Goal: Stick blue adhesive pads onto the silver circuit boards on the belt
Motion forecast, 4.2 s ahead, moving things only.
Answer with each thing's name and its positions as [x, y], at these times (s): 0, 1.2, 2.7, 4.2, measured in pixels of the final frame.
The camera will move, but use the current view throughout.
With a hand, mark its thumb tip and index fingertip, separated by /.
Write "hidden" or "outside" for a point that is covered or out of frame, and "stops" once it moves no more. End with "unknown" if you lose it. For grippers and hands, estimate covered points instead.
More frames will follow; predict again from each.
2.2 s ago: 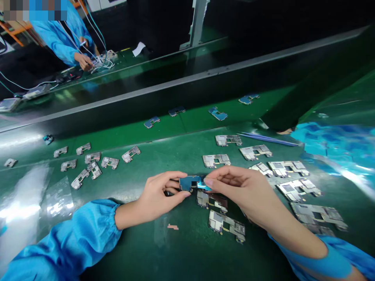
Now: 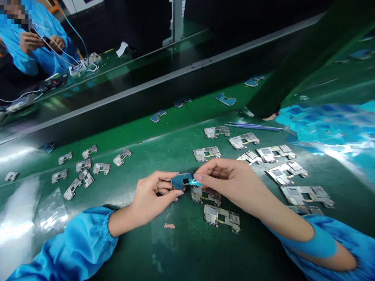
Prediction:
silver circuit board: [186, 181] [179, 106] stops
blue adhesive pad: [185, 180] [179, 107] stops
silver circuit board: [90, 151] [90, 151] [90, 151] [117, 140]
blue adhesive pad: hidden outside [161, 261] [189, 179]
clear plastic backing sheet: [166, 230] [174, 236] outside hidden
left hand: [182, 193]/[176, 177] outside/[171, 261] outside [120, 147]/[117, 141]
right hand: [194, 176]/[198, 182] [182, 219]/[171, 209] [180, 276]/[180, 263] [211, 183]/[208, 186]

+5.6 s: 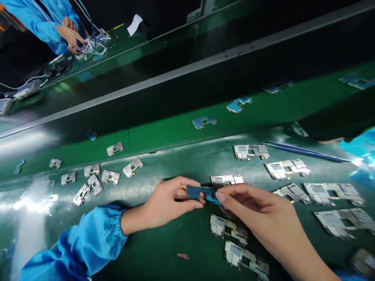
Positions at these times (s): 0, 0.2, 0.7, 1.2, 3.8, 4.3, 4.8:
silver circuit board: [201, 194] [201, 194] [201, 193] [202, 193] hidden [195, 151] [195, 151]
blue adhesive pad: [203, 193] [203, 193] [200, 193] [199, 192] hidden [194, 149] [194, 149]
sheet of blue adhesive pads: hidden hidden hidden hidden hidden [154, 248] [159, 266]

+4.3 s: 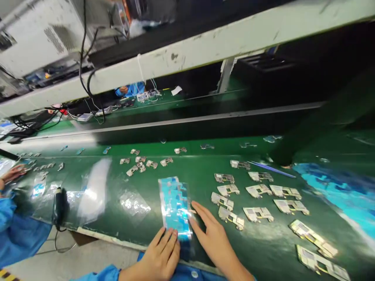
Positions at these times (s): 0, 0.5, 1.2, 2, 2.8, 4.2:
sheet of blue adhesive pads: [175, 212] [178, 219] [187, 208] stops
silver circuit board: [166, 162] [166, 162] [166, 162] [194, 171] [205, 183] [203, 185]
blue adhesive pad: hidden hidden [197, 182] [208, 172] [204, 179] [205, 181]
left hand: [178, 256]/[180, 245] [178, 206]/[180, 185] [191, 189]/[192, 182] [187, 173]/[187, 165] [198, 186]/[200, 176] [198, 187]/[198, 179]
right hand: [192, 219]/[189, 205] [186, 193]/[181, 180] [207, 184]/[205, 184] [216, 174]/[217, 175] [209, 177]/[213, 182] [211, 180]/[212, 183]

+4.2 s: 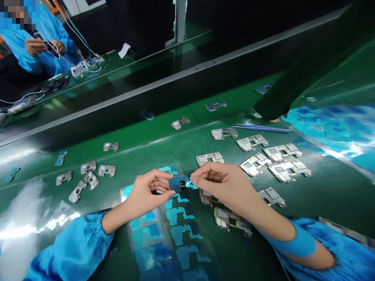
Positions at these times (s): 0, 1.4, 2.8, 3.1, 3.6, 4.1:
silver circuit board: [181, 183] [178, 181] [177, 183] [178, 184] [179, 182] [176, 174]
blue adhesive pad: [182, 182] [183, 173] [174, 184] [175, 184] [178, 182] [177, 174]
left hand: [175, 194]/[172, 179] [174, 191]/[169, 178] [175, 194]/[173, 177] [176, 195]/[173, 180] [176, 194]/[172, 179] [165, 179]/[159, 165]
right hand: [191, 180]/[193, 184] [195, 171]/[199, 173] [190, 178]/[191, 182] [191, 179]/[191, 183] [190, 179]/[192, 182] [222, 168]/[222, 167]

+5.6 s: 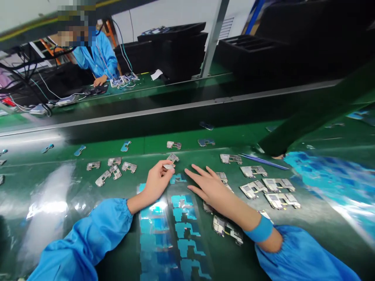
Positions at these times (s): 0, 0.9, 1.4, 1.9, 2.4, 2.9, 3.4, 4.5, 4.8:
silver circuit board: [171, 161] [186, 166] [188, 184] [189, 184] [191, 185] [192, 184] [195, 181] [189, 139] [198, 147]
blue adhesive pad: [178, 179] [185, 187] [198, 183] [191, 183] [191, 182] [193, 182] [196, 180] [189, 139] [198, 146]
silver circuit board: [174, 145] [174, 145] [174, 145] [174, 145] [174, 145] [174, 145] [174, 145] [174, 145] [228, 138]
left hand: [175, 171]/[173, 164] [180, 185]/[189, 173] [188, 189]/[188, 177] unknown
right hand: [191, 183]/[184, 172] [188, 181]/[192, 175] [210, 181]/[210, 184] [202, 184]/[203, 187] [202, 184]/[202, 189] [202, 185]/[201, 189] [203, 185]/[201, 189] [213, 142]/[213, 137] [209, 136]/[209, 134]

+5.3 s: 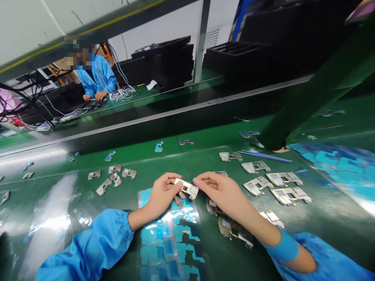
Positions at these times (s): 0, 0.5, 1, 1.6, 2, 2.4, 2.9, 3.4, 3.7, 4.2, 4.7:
silver circuit board: [186, 188] [178, 177] [176, 179] [176, 180] [178, 183] [178, 183] [183, 188] [187, 188] [188, 188] [191, 188] [194, 188]
blue adhesive pad: hidden [179, 202] [181, 199] [180, 200] [180, 201] [190, 179] [190, 189] stops
left hand: [185, 184]/[180, 179] [178, 178]/[173, 175] [171, 179]/[176, 175] [172, 180]/[177, 175] [174, 181]/[177, 175] [185, 191]/[180, 177] [190, 198]/[187, 183] [191, 199]/[186, 183] stops
right hand: [193, 183]/[194, 187] [188, 201]/[186, 200] [189, 195]/[186, 192] [187, 200]/[186, 199] [192, 201]/[181, 202] [199, 183]/[202, 182] [196, 187]/[202, 189] [197, 186]/[203, 188] [197, 187]/[202, 189] [199, 186]/[201, 189] [202, 186]/[202, 188]

